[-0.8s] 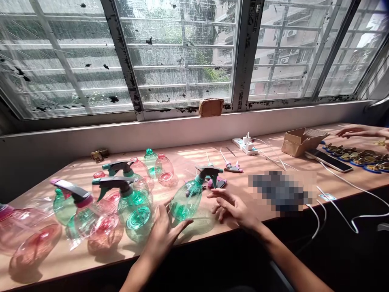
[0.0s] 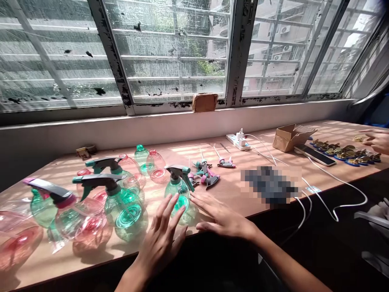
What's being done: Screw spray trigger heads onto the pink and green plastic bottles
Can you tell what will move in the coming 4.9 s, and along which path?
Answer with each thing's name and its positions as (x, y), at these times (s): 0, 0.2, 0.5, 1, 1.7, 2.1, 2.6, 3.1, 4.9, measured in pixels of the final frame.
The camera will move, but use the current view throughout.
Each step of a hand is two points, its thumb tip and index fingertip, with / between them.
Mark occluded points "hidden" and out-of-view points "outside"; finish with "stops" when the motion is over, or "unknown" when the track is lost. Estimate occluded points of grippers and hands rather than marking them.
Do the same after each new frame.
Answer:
green spray bottle with trigger head: (179, 195) (146, 193) stops
pink plastic bottle: (156, 165) (156, 165) (156, 165) (156, 165) (159, 167) (189, 202) (183, 207) (182, 206) (177, 205)
pink and grey spray trigger head: hidden hidden (211, 182) (211, 182) hidden hidden (212, 182) (209, 186) (231, 192)
left hand: (180, 223)/(183, 206) (186, 230)/(195, 212) (190, 228)/(190, 204) (187, 225)/(181, 200) (184, 224)/(180, 198) (187, 226)/(170, 194) (185, 226)/(168, 193) (184, 225)/(164, 193) (158, 209)/(161, 193)
right hand: (197, 229)/(188, 202) (197, 231)/(185, 224) (196, 238)/(184, 223) (188, 204)/(179, 197) (157, 162)/(160, 156) (205, 199)/(208, 190) (209, 191)/(206, 183) (209, 191)/(208, 192) (230, 177)/(231, 181)

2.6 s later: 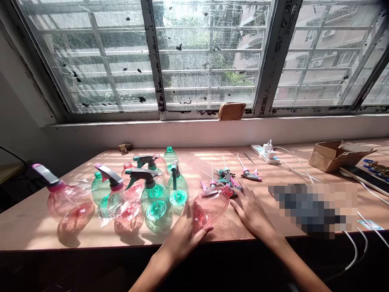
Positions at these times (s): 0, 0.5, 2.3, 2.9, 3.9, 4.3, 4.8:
pink plastic bottle: (210, 208) (209, 207) (203, 205) (212, 215) (214, 209) stops
pink and grey spray trigger head: (236, 190) (234, 193) (259, 204) (243, 210) stops
left hand: (207, 227)/(196, 192) (207, 227)/(192, 191) (186, 205)/(187, 192) (202, 236)/(200, 201) (203, 223)/(198, 194) (198, 215)/(199, 198) (194, 213)/(194, 197)
right hand: (233, 199)/(230, 190) (233, 198)/(232, 199) (259, 187)/(259, 192) (236, 202)/(233, 195) (238, 197)/(234, 191) stops

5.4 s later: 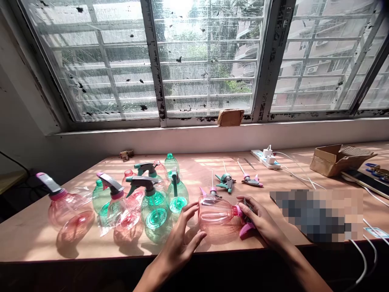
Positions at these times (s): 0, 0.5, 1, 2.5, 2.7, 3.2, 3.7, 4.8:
left hand: (202, 232)/(200, 207) (199, 223)/(199, 205) (201, 234)/(201, 213) (195, 218)/(195, 203) (198, 223)/(200, 203) (201, 231)/(205, 210) (199, 222)/(199, 204) (204, 234)/(203, 211)

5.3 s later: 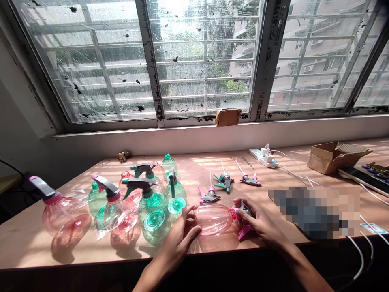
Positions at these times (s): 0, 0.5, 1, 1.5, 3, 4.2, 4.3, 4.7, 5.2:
left hand: (199, 225)/(197, 207) (201, 233)/(198, 206) (201, 230)/(196, 205) (200, 235)/(198, 205) (203, 238)/(197, 205) (200, 230)/(195, 203) (200, 230)/(196, 204) (204, 238)/(198, 205) (203, 236)/(197, 203)

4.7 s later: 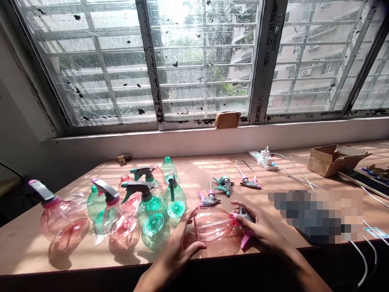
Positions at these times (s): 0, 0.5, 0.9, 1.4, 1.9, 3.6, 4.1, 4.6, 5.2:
pink plastic bottle: (213, 224) (213, 224) (214, 225) (213, 223) (213, 223) (179, 185) stops
pink and grey spray trigger head: (244, 221) (245, 221) (245, 221) (245, 214) (247, 204) (179, 169) stops
green plastic bottle: (168, 168) (168, 168) (168, 168) (168, 168) (168, 168) (168, 168) (171, 171) (217, 189) (209, 215)
left hand: (205, 243)/(198, 208) (203, 240)/(197, 207) (205, 247)/(198, 209) (206, 244)/(201, 212) (207, 247)/(198, 215) (210, 257)/(209, 222) (212, 263)/(210, 224) (211, 257)/(200, 213) (199, 234)/(195, 210)
right hand: (236, 214)/(230, 204) (237, 214)/(231, 206) (237, 215)/(231, 205) (243, 202)/(238, 201) (264, 222)/(233, 211) (180, 175)/(179, 170) (170, 161)/(171, 158) (230, 174)/(233, 175) (229, 204)/(226, 203)

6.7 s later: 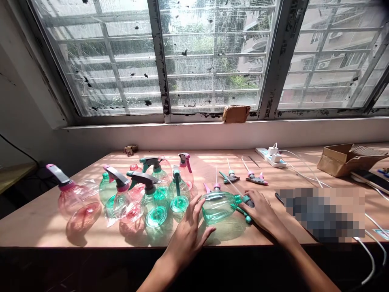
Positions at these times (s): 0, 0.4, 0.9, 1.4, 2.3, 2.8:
green and grey spray trigger head: (247, 206) (262, 201) (268, 200) (252, 201) (249, 211) (251, 212)
left hand: (211, 227)/(205, 200) (205, 221)/(199, 197) (204, 220)/(198, 195) (208, 225)/(206, 198) (206, 225)/(205, 198) (203, 224)/(205, 210)
right hand: (240, 200)/(242, 198) (255, 194)/(255, 192) (263, 195)/(259, 191) (249, 205)/(249, 186) (245, 211)/(239, 196) (243, 212)/(239, 204)

